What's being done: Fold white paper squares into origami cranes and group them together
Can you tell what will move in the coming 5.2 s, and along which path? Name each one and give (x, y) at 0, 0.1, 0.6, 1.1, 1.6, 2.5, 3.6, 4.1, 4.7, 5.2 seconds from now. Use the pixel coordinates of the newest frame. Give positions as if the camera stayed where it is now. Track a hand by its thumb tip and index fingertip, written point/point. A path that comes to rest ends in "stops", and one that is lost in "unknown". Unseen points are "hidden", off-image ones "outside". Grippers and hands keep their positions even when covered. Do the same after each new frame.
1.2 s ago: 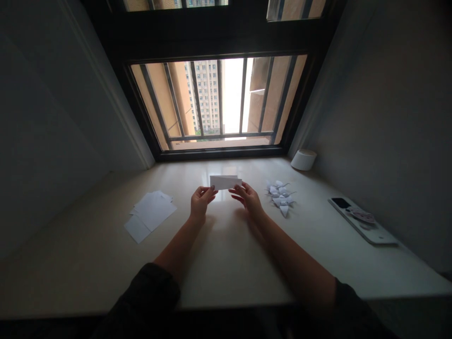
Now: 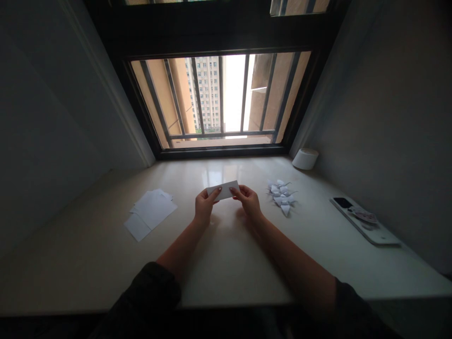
left hand: (220, 189)/(219, 189) (220, 189)/(220, 189) (224, 190)/(220, 183) (225, 192)/(224, 186) (225, 193)/(224, 186) (221, 190)/(218, 184) (219, 189)/(218, 188) (231, 195)/(229, 189) (227, 193)/(227, 193) (225, 192)/(224, 192)
right hand: (233, 189)/(232, 189) (233, 189)/(233, 189) (232, 190)/(232, 191) (232, 190)/(233, 183) (232, 190)/(233, 184) (227, 195)/(226, 196) (227, 196)/(228, 200) (234, 189)/(236, 197) (232, 192)/(231, 194) (240, 186)/(240, 190)

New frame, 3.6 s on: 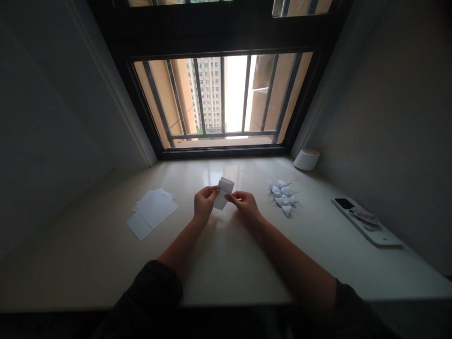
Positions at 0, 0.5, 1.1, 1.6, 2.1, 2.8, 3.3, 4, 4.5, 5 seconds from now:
white paper square: (224, 193) (230, 183) (228, 184) (227, 186) (223, 184) (226, 182) (221, 187) (217, 192) stops
left hand: (220, 189)/(219, 187) (232, 195)/(230, 189) (228, 193)/(227, 193) (226, 192)/(225, 192) (220, 188)/(219, 188) (225, 192)/(225, 193) (212, 183)/(212, 184) (205, 185)/(206, 189) (203, 186)/(205, 189) (201, 185)/(202, 189)
right hand: (227, 196)/(229, 200) (235, 189)/(236, 197) (233, 192)/(232, 193) (241, 186)/(241, 190) (234, 190)/(236, 196) (227, 196)/(228, 202) (221, 202)/(224, 207) (217, 206)/(221, 212) stops

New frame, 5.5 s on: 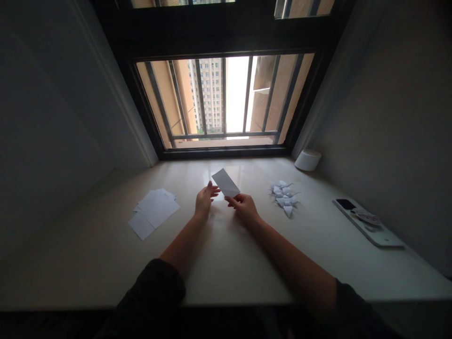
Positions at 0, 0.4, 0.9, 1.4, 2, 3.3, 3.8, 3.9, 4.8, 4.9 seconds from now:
left hand: (211, 182)/(217, 189) (221, 188)/(222, 195) (223, 191)/(221, 195) (229, 194)/(229, 188) (228, 193)/(228, 189) (212, 187)/(213, 185) (207, 178)/(213, 178) (216, 181)/(212, 176) (220, 188)/(207, 177) (220, 188)/(209, 175)
right hand: (227, 197)/(229, 203) (229, 194)/(228, 196) (236, 190)/(233, 192) (232, 195)/(232, 197) (232, 195)/(230, 187) (243, 190)/(237, 185) (239, 187)/(239, 191) (240, 187)/(240, 191) (241, 185)/(244, 182) (239, 186)/(240, 183)

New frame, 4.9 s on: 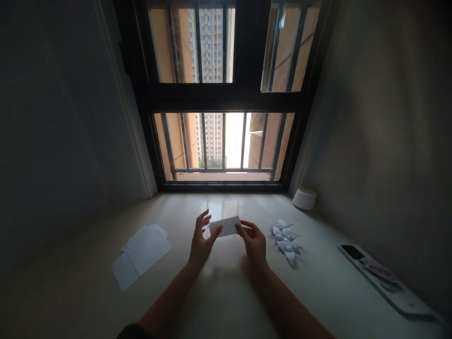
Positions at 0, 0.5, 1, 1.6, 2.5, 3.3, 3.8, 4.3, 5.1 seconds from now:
left hand: (219, 226)/(209, 211) (222, 229)/(222, 223) (224, 230)/(223, 224) (224, 230)/(222, 223) (223, 230)/(221, 224) (219, 227)/(219, 223) (228, 232)/(228, 231) stops
right hand: (239, 225)/(240, 222) (235, 228)/(236, 223) (235, 228)/(236, 223) (236, 228)/(236, 222) (226, 234)/(228, 240) (226, 235)/(227, 240) (234, 231)/(233, 234) (239, 226)/(238, 231) (244, 224)/(240, 233)

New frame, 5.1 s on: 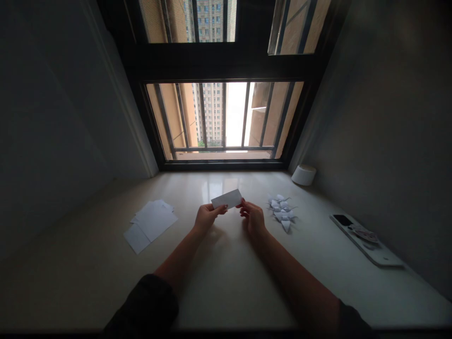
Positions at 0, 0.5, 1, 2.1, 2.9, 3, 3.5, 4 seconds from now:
white paper square: (227, 200) (224, 198) (225, 195) (220, 198) (217, 202) (216, 202) (224, 196) (224, 195)
left hand: (227, 206)/(226, 207) (220, 201)/(220, 202) (225, 205)/(224, 204) (213, 197)/(212, 198) (203, 197)/(202, 205) (201, 196)/(201, 203) (220, 200)/(219, 201) (219, 200)/(221, 204)
right hand: (243, 199)/(239, 206) (234, 203)/(233, 211) (228, 208)/(227, 212) (223, 211)/(223, 215) (220, 215)/(221, 221) (220, 216)/(221, 221) (227, 209)/(227, 214) (227, 209)/(228, 215)

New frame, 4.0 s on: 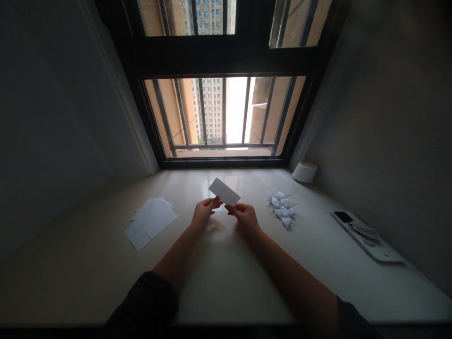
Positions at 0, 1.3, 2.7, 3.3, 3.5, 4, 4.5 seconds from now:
white paper square: (225, 192) (222, 196) (225, 203) stops
right hand: (227, 206)/(228, 212) (233, 203)/(231, 203) (238, 196)/(240, 190) (233, 201)/(236, 193) stops

